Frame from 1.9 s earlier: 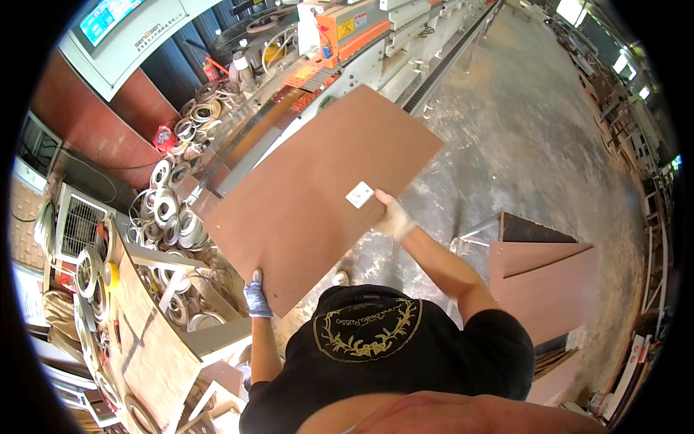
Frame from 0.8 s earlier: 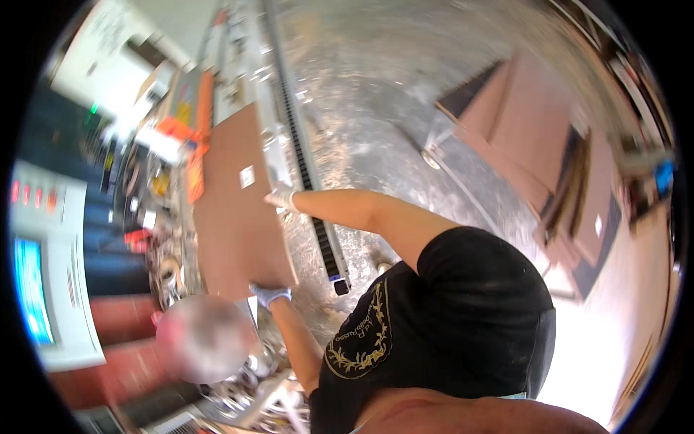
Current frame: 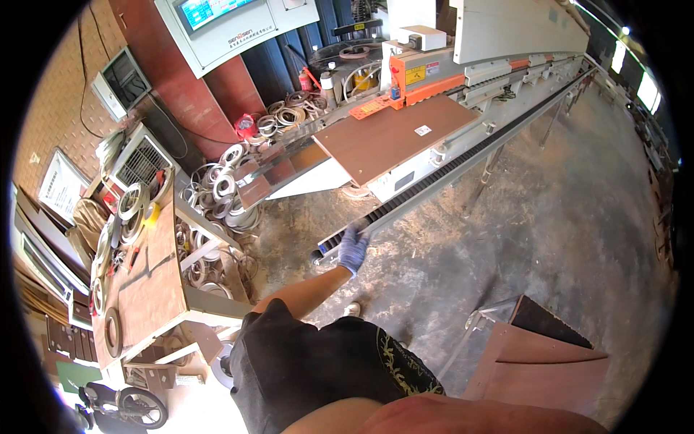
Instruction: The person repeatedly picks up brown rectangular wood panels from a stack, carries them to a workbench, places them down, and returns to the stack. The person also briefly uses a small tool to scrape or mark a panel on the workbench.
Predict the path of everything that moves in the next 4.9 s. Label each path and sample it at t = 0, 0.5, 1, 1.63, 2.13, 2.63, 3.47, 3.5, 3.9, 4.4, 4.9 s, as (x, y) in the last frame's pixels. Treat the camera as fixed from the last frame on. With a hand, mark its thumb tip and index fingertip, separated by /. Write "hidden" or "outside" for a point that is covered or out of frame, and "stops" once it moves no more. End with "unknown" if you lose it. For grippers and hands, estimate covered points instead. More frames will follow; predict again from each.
long plain brown wood panel: (542, 391) (530, 392) (465, 320) (282, 208) (267, 179) (293, 161) (387, 158) (395, 163) (549, 85) stops
wide brown wood panel with corner label: (537, 347) (537, 347) (537, 347) (537, 347) (537, 347) (537, 347) (550, 380) (550, 378) (552, 399) (550, 386) (475, 326)
left hand: (368, 232)/(364, 223) (468, 369)/(467, 359) (403, 288)/(403, 282) (234, 284)/(236, 280) (223, 263)/(232, 264) (225, 247)/(239, 251) (308, 199)/(297, 188) (317, 200)/(304, 187) (432, 282)/(441, 270) (455, 286)/(456, 299) (320, 257)/(321, 260)
right hand: (496, 364)/(494, 369) (460, 414)/(452, 406) (490, 389)/(486, 376) (393, 235)/(379, 229) (352, 194)/(347, 197) (357, 187)/(356, 194) (476, 391)/(474, 406) (472, 410)/(467, 426) (457, 419)/(449, 418) (479, 401)/(475, 390) (504, 381)/(503, 367)

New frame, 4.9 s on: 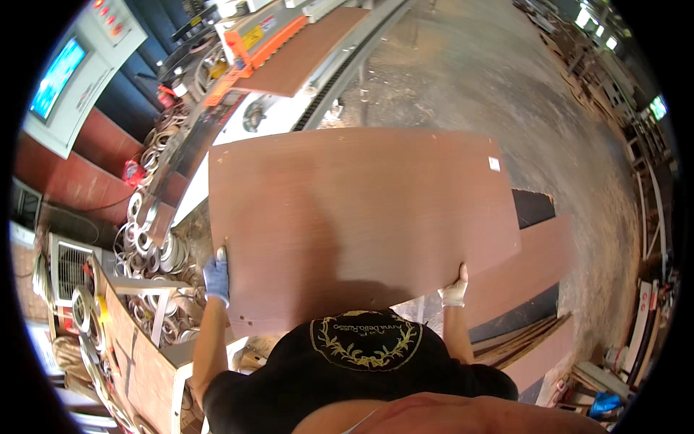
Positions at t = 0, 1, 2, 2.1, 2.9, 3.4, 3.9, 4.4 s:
wide brown wood panel with corner label: (363, 222) (127, 232) (217, 171) (236, 172) (476, 154) stops
long narrow brown wood panel: (526, 271) (526, 271) (526, 271) (526, 271) (510, 245) (491, 242) (409, 236) (372, 236)
left hand: (221, 248)/(227, 250) (175, 342)/(186, 335) (207, 256)/(215, 256) (222, 250)/(230, 251) (283, 251)/(286, 251) (363, 248)/(362, 245) (306, 214)/(317, 227) (261, 238)/(257, 241)
right hand: (466, 264)/(457, 253) (261, 226)/(281, 208) (266, 163)/(288, 161) (287, 152)/(300, 148) (433, 282)/(441, 288) (413, 264)/(405, 261) (485, 288)/(483, 288) (450, 279)/(447, 279)

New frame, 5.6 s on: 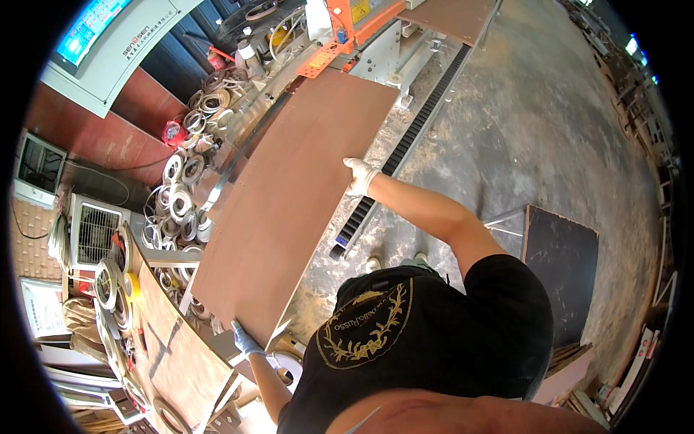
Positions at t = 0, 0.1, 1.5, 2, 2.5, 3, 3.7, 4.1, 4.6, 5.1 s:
long narrow brown wood panel: (287, 201) (281, 197) (303, 127) (303, 127) (303, 127) (303, 127) hidden hidden hidden hidden
left hand: (235, 319)/(241, 317) (225, 308)/(231, 304) (316, 173)/(284, 169) (456, 93)/(447, 77) (510, 57)/(506, 50) (487, 65)/(482, 69) (514, 23)/(511, 24) (519, 33)/(516, 35) (527, 14)/(525, 14) (527, 18)/(524, 19)
right hand: (343, 158)/(336, 164) (333, 154)/(328, 158) (458, 127)/(454, 125) (521, 154)/(518, 158) (546, 142)/(543, 145) (557, 92)/(555, 94) (560, 81)/(561, 86) (555, 45)/(555, 47) (561, 56)/(561, 59) (556, 28)/(557, 30)

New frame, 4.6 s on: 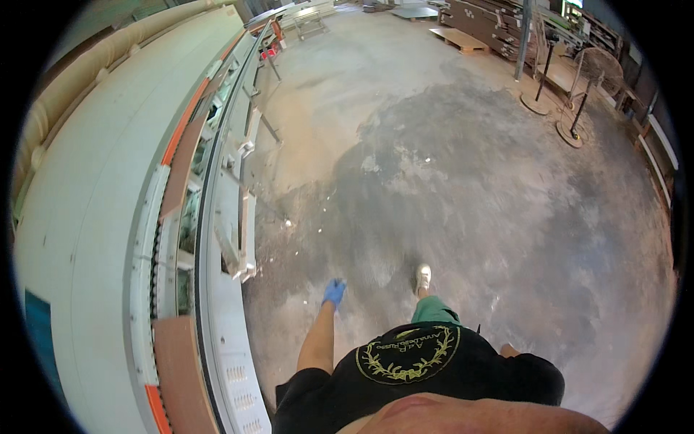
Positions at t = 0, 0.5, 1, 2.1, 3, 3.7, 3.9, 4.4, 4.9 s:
left hand: (342, 285)/(337, 285) (348, 267)/(345, 272) (323, 120)/(321, 123) (309, 64)/(309, 67) (300, 55)/(299, 58) (303, 47)/(302, 51) (299, 44)/(298, 47) (297, 29)/(296, 31) (292, 36)/(291, 39)
right hand: (484, 339)/(486, 340) (422, 163)/(424, 165) (426, 151)/(430, 156) (378, 69)/(381, 73) (343, 44)/(345, 46) (325, 29)/(327, 31) (325, 30)/(326, 31) (328, 28)/(330, 29) (310, 23)/(311, 24)

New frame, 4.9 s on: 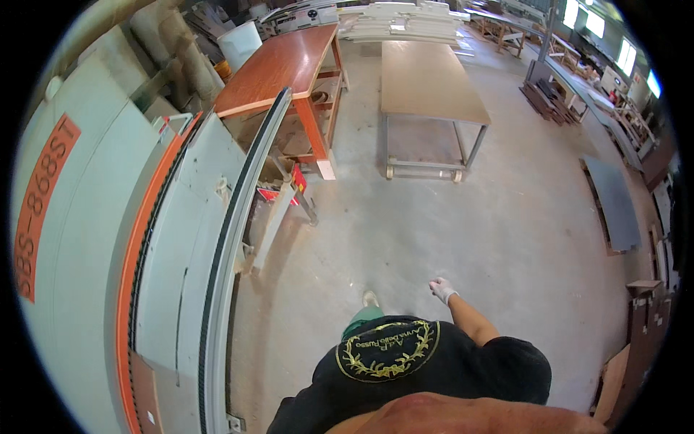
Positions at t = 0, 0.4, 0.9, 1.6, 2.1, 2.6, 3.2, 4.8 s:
left hand: (336, 360)/(332, 360) (324, 224)/(320, 228) (330, 148)/(328, 148) (314, 86)/(305, 79) (320, 68)/(310, 63) (322, 64)/(313, 60) (318, 67)/(308, 72) (310, 79)/(311, 88)
right hand: (430, 284)/(431, 284) (430, 255)/(432, 257) (417, 132)/(422, 131) (409, 109)/(413, 108) (392, 67)/(396, 68) (312, 50)/(308, 47) (295, 58)/(288, 57) (294, 55)/(288, 53)

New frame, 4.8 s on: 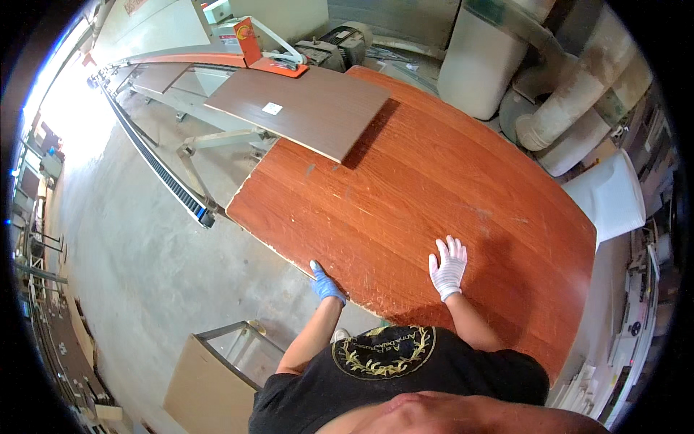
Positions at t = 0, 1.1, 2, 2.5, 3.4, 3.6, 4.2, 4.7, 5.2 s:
short brown wood panel with white label: (301, 109) (348, 161) (395, 245) (393, 236) stops
long plain brown wood panel: (158, 76) (158, 76) (158, 76) (158, 76) (291, 87) (307, 92) (319, 94) (320, 163) (313, 228)
left hand: (313, 262)/(320, 263) (284, 360)/(292, 360) (282, 309)/(283, 307) (273, 182)/(272, 185) (282, 125)/(289, 125) (285, 124)/(293, 124) (361, 177)/(371, 186) (291, 261)/(289, 246) (309, 272)/(308, 273)
right hand: (432, 255)/(440, 240) (409, 230)/(404, 229) (445, 303)/(457, 286) (440, 306)/(451, 290) (454, 307)/(461, 298) (455, 307)/(461, 299) (488, 294)/(499, 284) (464, 215)/(480, 196) (438, 184)/(450, 185)

